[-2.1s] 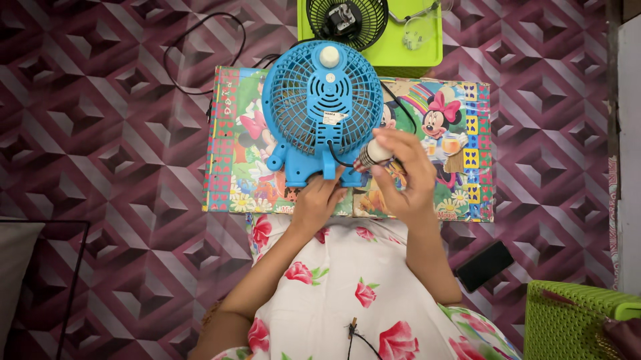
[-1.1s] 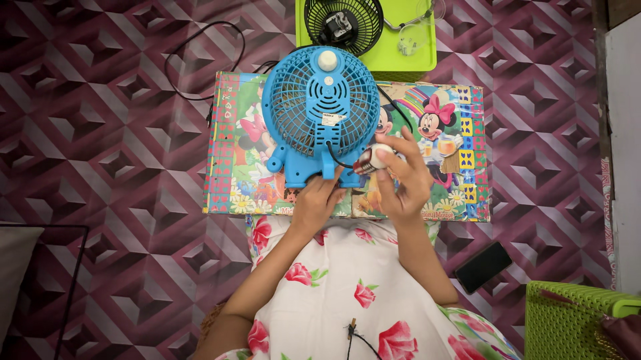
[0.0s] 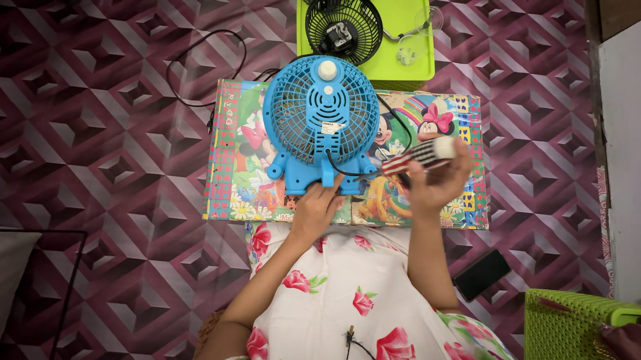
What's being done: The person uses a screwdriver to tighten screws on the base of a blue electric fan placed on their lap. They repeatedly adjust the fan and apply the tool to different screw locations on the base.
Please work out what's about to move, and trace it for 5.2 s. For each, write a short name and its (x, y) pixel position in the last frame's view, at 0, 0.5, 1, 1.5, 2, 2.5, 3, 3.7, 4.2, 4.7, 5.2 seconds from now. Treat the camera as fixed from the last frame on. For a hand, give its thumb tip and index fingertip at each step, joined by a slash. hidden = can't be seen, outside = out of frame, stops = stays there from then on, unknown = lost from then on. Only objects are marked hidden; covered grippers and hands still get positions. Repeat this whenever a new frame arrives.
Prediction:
stars-and-stripes screwdriver: (409, 160) (442, 165) (439, 164) (438, 162) (410, 164) (364, 172) (359, 168) (326, 153) (311, 152) stops
left hand: (342, 198)/(342, 173) (352, 199)/(348, 170) (346, 203)/(345, 180) (324, 201)/(327, 180) (324, 210)/(308, 173) (312, 194)/(295, 172) (308, 194)/(287, 176) stops
right hand: (411, 161)/(458, 139) (469, 161)/(508, 142) (460, 158)/(498, 139) (458, 158)/(499, 140) (425, 160)/(470, 144) (365, 180)/(407, 166) (361, 176)/(402, 155) (324, 165)/(343, 132) (302, 167)/(311, 136) (312, 156)/(312, 138) (310, 162)/(313, 142)

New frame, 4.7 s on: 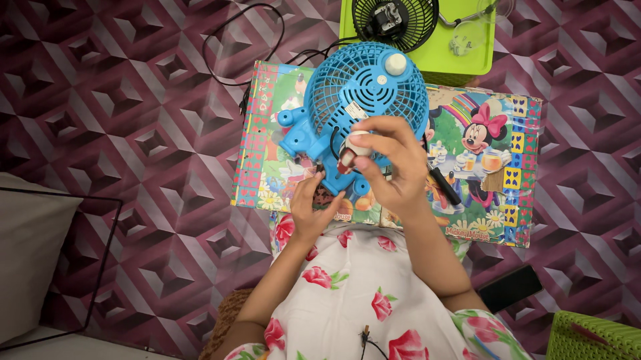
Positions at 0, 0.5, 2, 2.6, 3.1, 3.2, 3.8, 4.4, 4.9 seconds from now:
right hand: (354, 160)/(356, 140) (351, 166)/(358, 146) (346, 165)/(352, 145) (338, 170)/(354, 142) (351, 170)/(355, 154) (342, 173)/(353, 154) (345, 173)/(352, 152) (339, 170)/(346, 146) (346, 167)/(360, 144)

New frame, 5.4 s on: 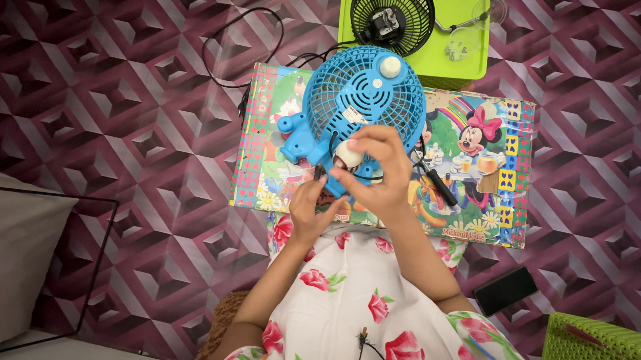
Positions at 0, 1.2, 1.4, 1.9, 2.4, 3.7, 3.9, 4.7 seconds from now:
stars-and-stripes screwdriver: (346, 157) (374, 153) (370, 152) (354, 160) (349, 158) (340, 164) (338, 161) (344, 153)
left hand: (344, 197)/(322, 177) (338, 190)/(318, 173) (338, 191)/(318, 174) (339, 191)/(319, 175) (339, 191)/(319, 174) (337, 188)/(325, 176) (336, 186)/(323, 173) (339, 183)/(325, 169)
right hand: (333, 171)/(355, 144) (379, 158)/(415, 128) (370, 157)/(403, 128) (350, 170)/(366, 143) (344, 172)/(356, 145) (332, 172)/(338, 147) (340, 176)/(339, 153) (336, 162)/(339, 140)

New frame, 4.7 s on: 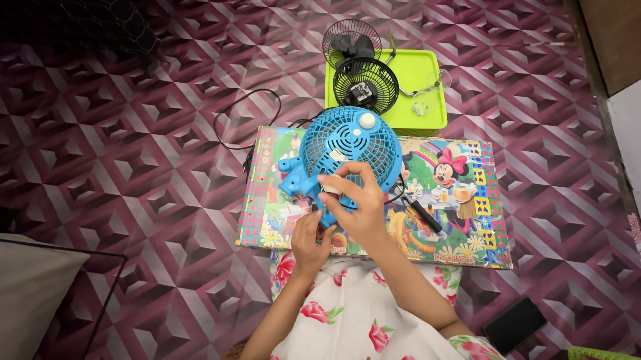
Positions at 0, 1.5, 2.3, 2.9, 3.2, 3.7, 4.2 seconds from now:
blue electric fan: (347, 156) (347, 155) (346, 160) (350, 164) (342, 163) (334, 167) (334, 166)
stars-and-stripes screwdriver: (330, 187) (331, 187) (375, 179) (449, 172) (450, 171) (431, 188) (420, 193)
left hand: (333, 225)/(319, 211) (332, 224)/(318, 210) (336, 226)/(312, 205) (342, 239)/(307, 201) (354, 242)/(316, 201) (349, 242)/(316, 209) (339, 236)/(326, 209)
right hand: (324, 196)/(324, 176) (320, 198)/(325, 174) (376, 172)/(399, 147) (474, 159)/(503, 147) (476, 160)/(509, 149) (447, 183)/(482, 169) (428, 192)/(456, 175)

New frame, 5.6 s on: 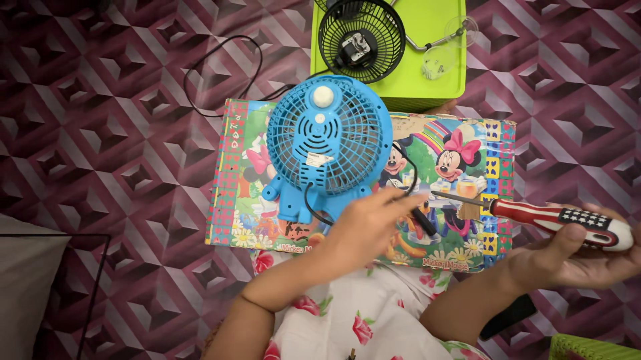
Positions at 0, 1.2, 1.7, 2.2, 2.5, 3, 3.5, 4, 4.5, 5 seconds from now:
stars-and-stripes screwdriver: (541, 217) (418, 189) (445, 126) (364, 48) (421, 91) (414, 217) (398, 209) (399, 211) (380, 230) (385, 228)
black fan power cord: (414, 183) (390, 190) (300, 102) (256, 155) (253, 155) (367, 141) (367, 141) (367, 141) (406, 132) (400, 77)
left hand: (390, 226)/(422, 198) (389, 226)/(415, 213) (296, 108)/(283, 71) (268, 161)/(257, 143) (262, 177)/(263, 160) (268, 165)/(263, 145) (308, 212)/(308, 206) (342, 194)/(341, 167) (400, 170)/(405, 152) (383, 156)/(355, 103)
right hand: (579, 225)/outside (398, 204)/(401, 171) (417, 114)/(430, 96) (342, 52)/(352, 31) (400, 99)/(407, 75) (424, 229)/(440, 204) (415, 223)/(430, 201) (415, 226)/(432, 202) (387, 248)/(401, 226) (390, 240)/(407, 220)

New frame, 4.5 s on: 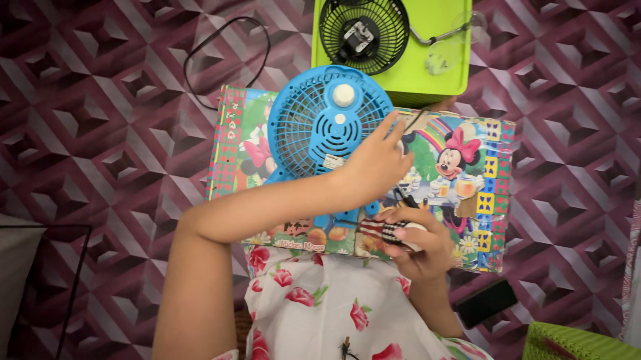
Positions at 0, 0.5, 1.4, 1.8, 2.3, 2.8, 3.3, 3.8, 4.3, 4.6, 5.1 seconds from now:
stars-and-stripes screwdriver: (381, 231) (385, 229) (397, 221) (392, 220) (412, 211) (405, 207) (401, 212) (367, 216) (352, 210) stops
black fan power cord: (406, 130) (407, 73) (196, 143) (212, 156) (195, 155) (187, 144) stops
left hand: (396, 168)/(401, 150) (382, 154)/(355, 98) (197, 125)/(196, 112) (231, 124)/(235, 120) (199, 129)/(207, 132) (263, 198)/(252, 178) (336, 226)/(338, 211) (339, 225)/(340, 209) stops
right hand: (387, 250)/(402, 227) (390, 241)/(407, 221) (407, 222)/(422, 208) (405, 218)/(419, 205) (436, 206)/(453, 195) (425, 204)/(445, 194) (419, 223)/(442, 206) (361, 235)/(378, 215) (348, 227)/(361, 205) (356, 229)/(367, 208) (356, 233)/(361, 210)

